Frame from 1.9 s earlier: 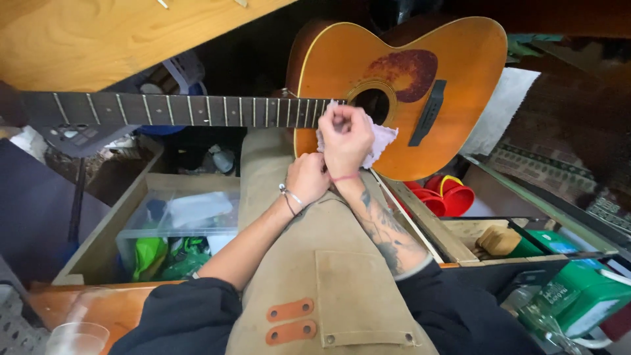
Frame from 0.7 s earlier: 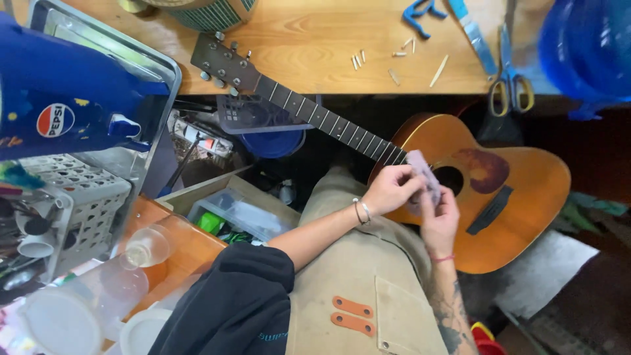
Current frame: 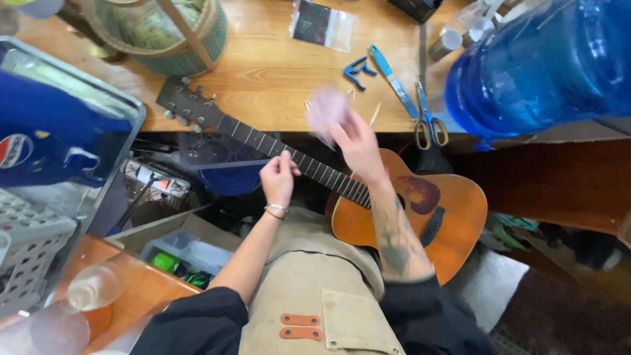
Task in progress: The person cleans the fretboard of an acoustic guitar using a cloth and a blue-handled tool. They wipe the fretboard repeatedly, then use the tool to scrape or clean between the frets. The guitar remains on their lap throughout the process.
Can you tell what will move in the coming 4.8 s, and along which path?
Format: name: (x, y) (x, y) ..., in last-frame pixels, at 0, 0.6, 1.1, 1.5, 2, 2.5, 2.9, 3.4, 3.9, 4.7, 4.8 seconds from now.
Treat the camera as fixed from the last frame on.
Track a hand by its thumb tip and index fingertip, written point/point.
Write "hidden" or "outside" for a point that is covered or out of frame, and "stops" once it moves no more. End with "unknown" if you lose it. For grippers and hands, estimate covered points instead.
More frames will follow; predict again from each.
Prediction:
pale purple cloth: (327, 114) (313, 31) (313, 31) hidden hidden hidden hidden hidden hidden hidden hidden
blue-handled metal file: (392, 80) (392, 80) (391, 72) (316, 193) (312, 180) (325, 166) (304, 129) stops
left hand: (287, 153)/(296, 167) (281, 164)/(287, 171) (286, 165)/(290, 174) (309, 181)/(324, 199) (319, 185)/(318, 186) (306, 176)/(306, 175) (289, 168)/(291, 174) stops
right hand: (330, 128)/(335, 117) (412, 115)/(415, 108) (406, 96)/(408, 102) (349, 171)/(346, 173) (317, 200)/(318, 191) (342, 166)/(340, 161) (305, 132)/(303, 127) (293, 149)/(296, 132) stops

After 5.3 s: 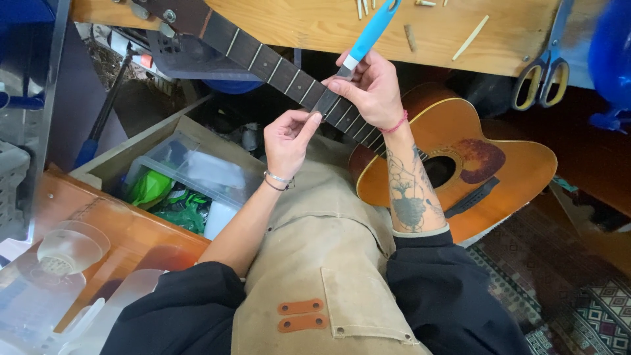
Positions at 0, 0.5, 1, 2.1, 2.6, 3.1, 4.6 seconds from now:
blue-handled metal file: (350, 63) (350, 63) (350, 62) (357, 49) (364, 48) (362, 49) (394, 146)
left hand: (318, 118)/(316, 121) (318, 118)/(317, 120) (317, 117)/(315, 119) (308, 110)/(318, 118) (298, 103)/(307, 109) (298, 101)/(309, 107) (333, 136)/(333, 137)
right hand: (329, 85)/(339, 66) (329, 85)/(340, 66) (329, 84)/(339, 66) (319, 98)/(320, 82) (328, 88)/(330, 88) (326, 89)/(331, 91) (354, 158)/(356, 143)

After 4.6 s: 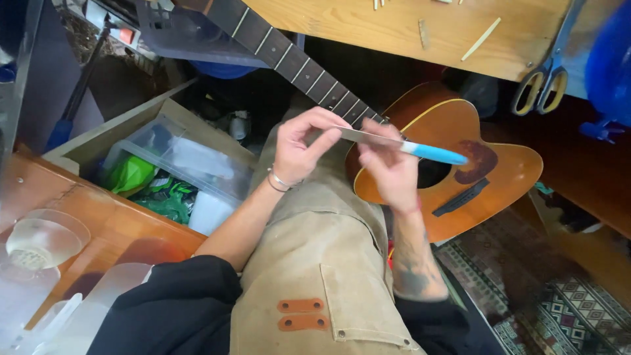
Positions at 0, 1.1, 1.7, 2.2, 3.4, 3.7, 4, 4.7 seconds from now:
acoustic guitar: (430, 172) (426, 170) (418, 166) stops
blue-handled metal file: (402, 146) (343, 164) stops
left hand: (342, 132)/(342, 133) (315, 110)/(324, 96) (315, 104)/(330, 80) (319, 104)/(329, 79) stops
right hand: (359, 156)/(362, 140) (340, 128)/(338, 145) (342, 121)/(340, 140) stops

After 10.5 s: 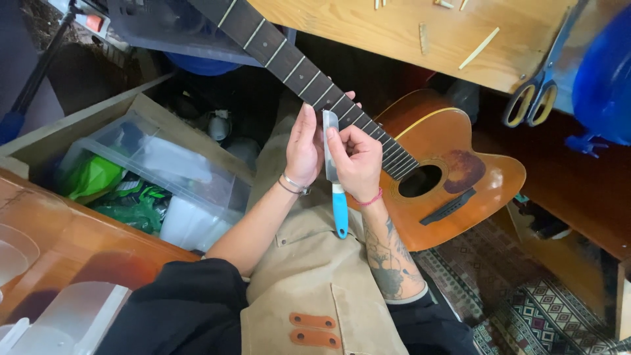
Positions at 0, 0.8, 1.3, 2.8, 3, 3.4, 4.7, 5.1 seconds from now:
blue-handled metal file: (335, 176) (334, 175) (360, 185) (350, 175) stops
left hand: (309, 107)/(329, 85) (309, 107)/(329, 86) (312, 101)/(322, 86) (302, 100)/(321, 103) stops
right hand: (334, 128)/(331, 147) (333, 128)/(332, 149) (361, 136)/(361, 156) (336, 129)/(339, 146) stops

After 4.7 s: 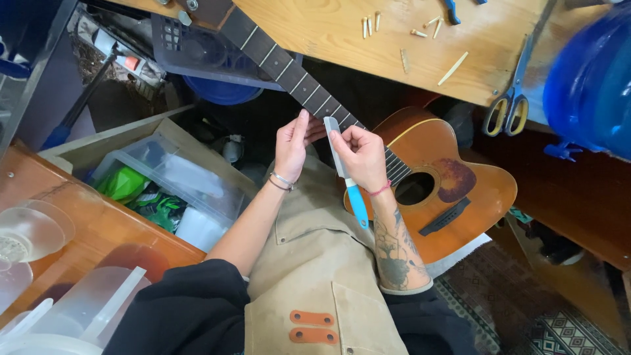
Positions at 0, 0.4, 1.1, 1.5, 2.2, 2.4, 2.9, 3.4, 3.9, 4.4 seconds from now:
acoustic guitar: (414, 188) (414, 188) (415, 188) (415, 189) (415, 190) (415, 189) (416, 190) (415, 188) (424, 200) (425, 205)
blue-handled metal file: (347, 174) (347, 173) (347, 175) (347, 175) (345, 175) (345, 174) (349, 180) (386, 212) (401, 228) (412, 240)
left hand: (306, 112)/(323, 115) (306, 112)/(323, 113) (306, 113)/(323, 114) (307, 111)/(324, 114) (307, 113)/(324, 115) (306, 113)/(323, 115) (308, 112)/(324, 116) (315, 110)/(320, 103) (305, 124)/(311, 118) (328, 122)/(338, 149)
right hand: (334, 133)/(338, 149) (334, 133)/(338, 149) (335, 133)/(338, 149) (334, 134)/(338, 149) (335, 133)/(338, 149) (334, 133)/(337, 149) (344, 139)/(345, 154) (392, 170)/(387, 185) (416, 189)/(408, 202) (436, 210)/(426, 222)

